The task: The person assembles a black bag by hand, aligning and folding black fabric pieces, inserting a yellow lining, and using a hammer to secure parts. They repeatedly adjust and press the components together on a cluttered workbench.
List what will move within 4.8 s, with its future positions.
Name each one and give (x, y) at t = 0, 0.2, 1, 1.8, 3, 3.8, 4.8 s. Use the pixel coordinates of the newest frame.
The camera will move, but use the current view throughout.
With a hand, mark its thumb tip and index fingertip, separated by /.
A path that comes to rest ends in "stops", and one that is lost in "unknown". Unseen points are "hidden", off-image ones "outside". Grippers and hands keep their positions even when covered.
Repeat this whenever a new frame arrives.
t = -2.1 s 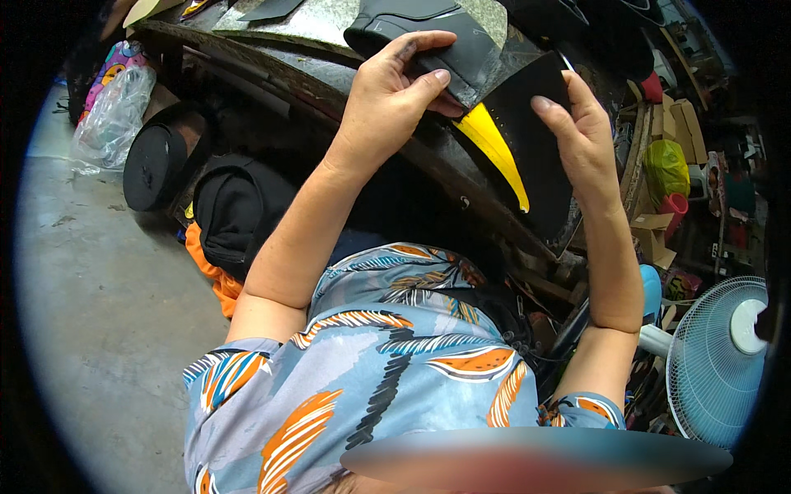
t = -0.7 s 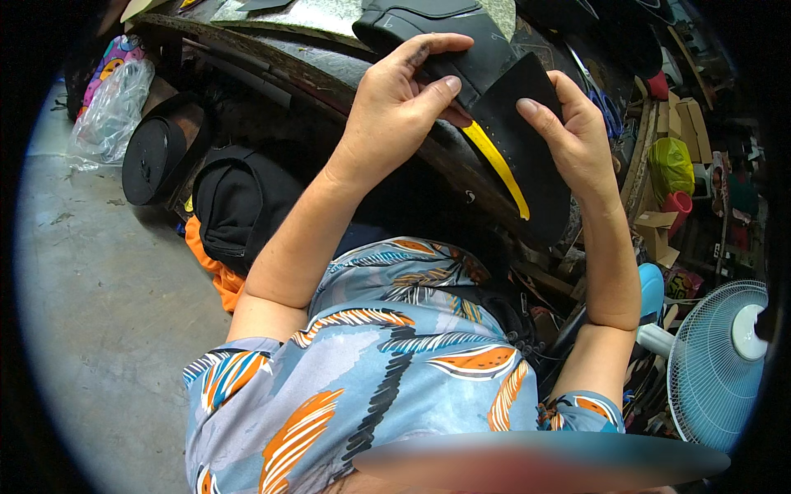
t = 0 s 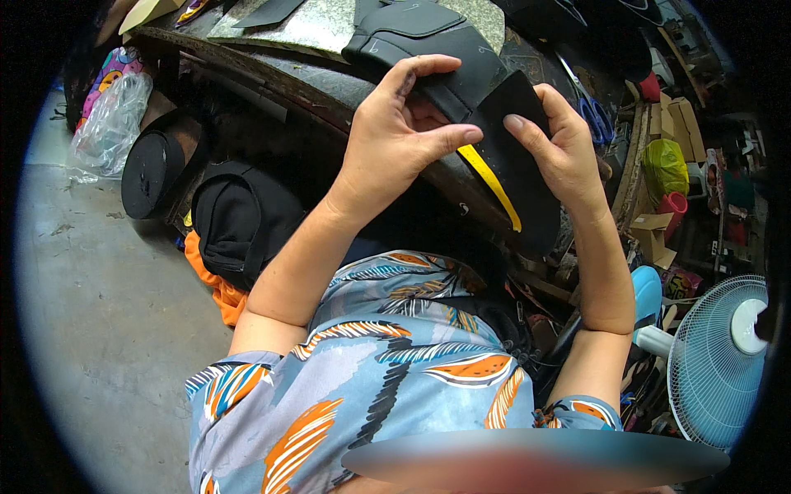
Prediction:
black shoe upper with yellow lining: (480, 105) (478, 107) (480, 107) (483, 109) (486, 128) (506, 142) (450, 124)
left hand: (475, 132)/(458, 66) (477, 137)/(454, 69) (474, 116)/(446, 76) (475, 118)/(443, 76) (480, 148)/(475, 120) (481, 161)/(507, 82) (433, 177)/(419, 188)
right hand: (504, 118)/(507, 108) (502, 123)/(505, 114) (499, 112)/(505, 113) (500, 95)/(500, 112) (486, 86)/(476, 102) (567, 142)/(562, 105) (530, 190)/(565, 108)

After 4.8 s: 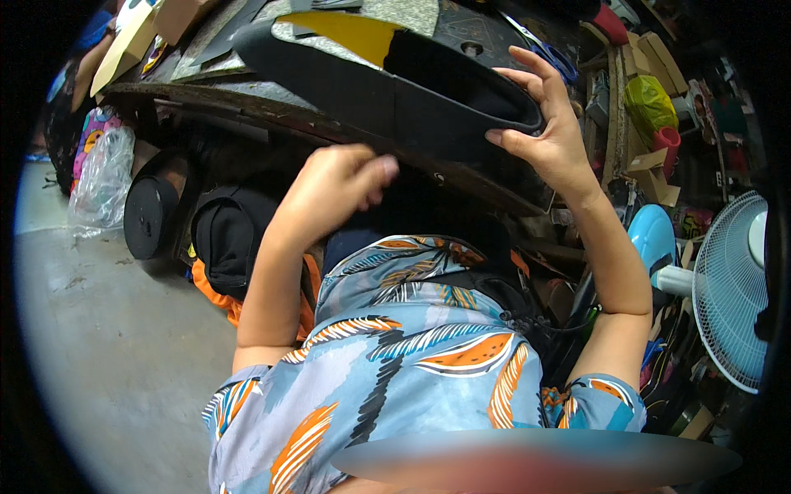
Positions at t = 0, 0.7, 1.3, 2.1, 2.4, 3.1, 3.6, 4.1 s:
black shoe upper with yellow lining: (395, 99) (427, 207) (436, 217) (442, 220) (415, 196) (423, 165) (420, 153) (436, 128)
left hand: (393, 153)/(386, 168) (423, 215)/(424, 173) (425, 217)/(424, 184) (431, 222)/(435, 189) (378, 203)/(372, 158) (302, 161)/(306, 132) (262, 142)/(257, 126) (277, 104)/(267, 89)
right hand: (492, 142)/(505, 53) (495, 218)/(482, 153) (495, 229)/(483, 167) (492, 196)/(490, 178) (531, 180)/(527, 161) (580, 154)/(574, 138) (572, 182)/(573, 156) (574, 157)/(573, 134)

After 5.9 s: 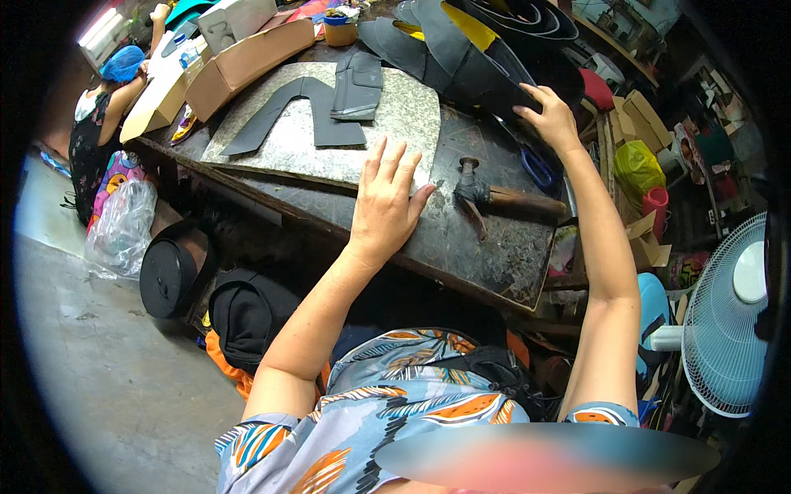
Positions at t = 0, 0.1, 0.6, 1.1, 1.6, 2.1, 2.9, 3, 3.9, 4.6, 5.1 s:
black shoe upper with yellow lining: (472, 59) (471, 59) (469, 56) (448, 50) (451, 63) stops
black stitched heel panel: (357, 85) (357, 85) (357, 85) (357, 85) (357, 85) (362, 84) (367, 144) (368, 153) (384, 214) (374, 218) (374, 218)
black U-shaped panel with yellow lining: (309, 90) (309, 90) (309, 90) (309, 90) (309, 90) (309, 90) (309, 90) (309, 90) (309, 90) (309, 90) (320, 78)
blue-handled scissors: (531, 158) (531, 158) (531, 158) (531, 158) (530, 155) (529, 152) (541, 170) (521, 176) (540, 161) (529, 165) (529, 165)
right hand: (518, 105)/(525, 83) (516, 108)/(519, 86) (516, 95)/(515, 53) (507, 83)/(485, 53) (414, 118)/(403, 109) (540, 175)/(549, 162) (540, 198)/(550, 159) (525, 203)/(535, 158) (544, 168)/(554, 161) (468, 181)/(467, 165) (447, 179)/(442, 169)

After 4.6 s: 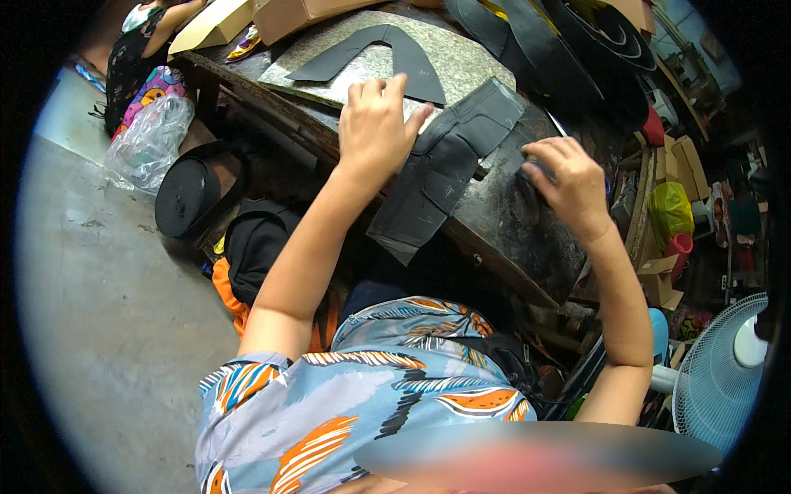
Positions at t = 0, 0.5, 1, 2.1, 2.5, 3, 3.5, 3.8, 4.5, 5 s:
black stitched heel panel: (442, 167) (442, 167) (442, 167) (418, 226) (419, 229) (418, 232) (420, 233) (421, 234) (428, 227) (428, 228)
black U-shaped panel with yellow lining: (386, 35) (410, 29) (630, 119) (529, 111) (529, 126) (524, 124) (514, 129) (512, 135) (501, 135) (508, 137)
left hand: (428, 114)/(403, 81) (414, 62)/(392, 24) (492, 95)/(479, 46) (449, 170)/(444, 153) (453, 170)/(446, 153) (459, 174)/(453, 151) (461, 177)/(459, 158) (462, 174)/(460, 156) (465, 150)/(463, 156) (466, 151)/(464, 157)
right hand: (531, 166)/(534, 150) (518, 157)/(512, 147) (592, 150)/(580, 154) (509, 134)/(506, 124) (509, 147)/(507, 136) (500, 152)/(500, 141) (492, 152)/(493, 146) (491, 150)/(494, 146) (492, 154)/(493, 147) (485, 163)/(493, 142)

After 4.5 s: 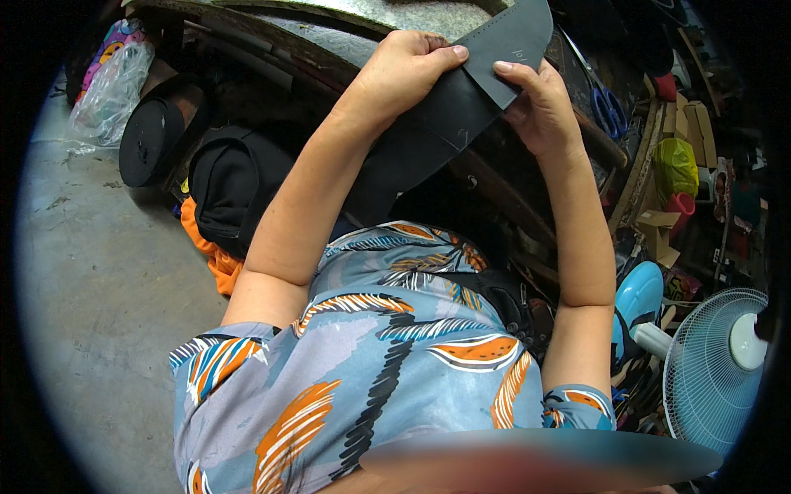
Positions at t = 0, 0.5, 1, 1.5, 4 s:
black stitched heel panel: (414, 142) (414, 144) (417, 141) (413, 144) (746, 202)
black U-shaped panel with yellow lining: (513, 40) (521, 43) (518, 22) (509, 22) (462, 160)
left hand: (464, 54)/(460, 63) (465, 54)/(461, 63) (473, 60)/(473, 55) (443, 37)/(450, 45) (358, 138)/(370, 118)
right hand: (498, 61)/(498, 55) (489, 71)/(499, 50) (480, 69)/(477, 72) (471, 87)/(476, 117) unknown

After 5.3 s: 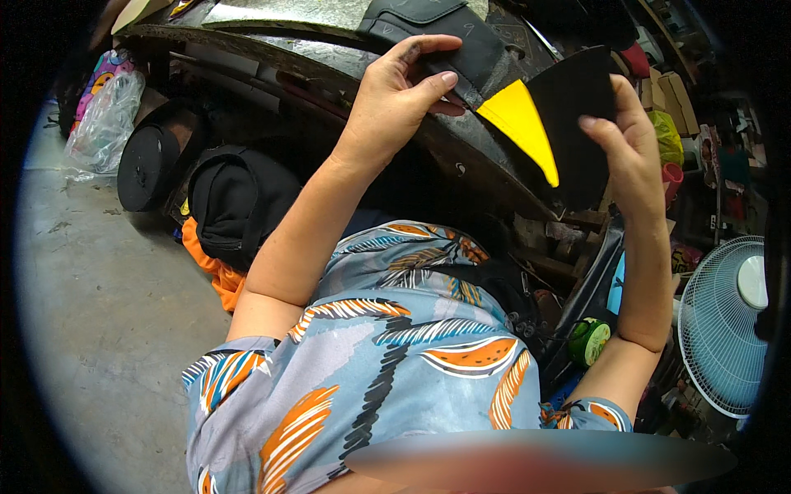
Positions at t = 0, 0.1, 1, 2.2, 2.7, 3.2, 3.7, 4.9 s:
black stitched heel panel: (439, 25) (450, 30) (457, 37) (470, 31) (475, 32) (482, 39) stops
black U-shaped panel with yellow lining: (562, 123) (547, 133) (531, 140) (532, 150) (533, 154) (536, 164) (527, 163) (526, 172)
left hand: (462, 79)/(462, 48) (470, 84)/(471, 50) (479, 93)/(488, 69) (494, 117)/(489, 103) (496, 121)/(492, 107) (498, 128)/(496, 116) (495, 130)/(493, 117) (498, 135)/(495, 123)
right hand: (582, 114)/(576, 73) (565, 117)/(559, 76) (538, 111)/(536, 96) (570, 66)/(570, 65) (599, 45)/(584, 56) (565, 91)/(574, 89) (576, 70)/(568, 76) (553, 120)/(547, 92)

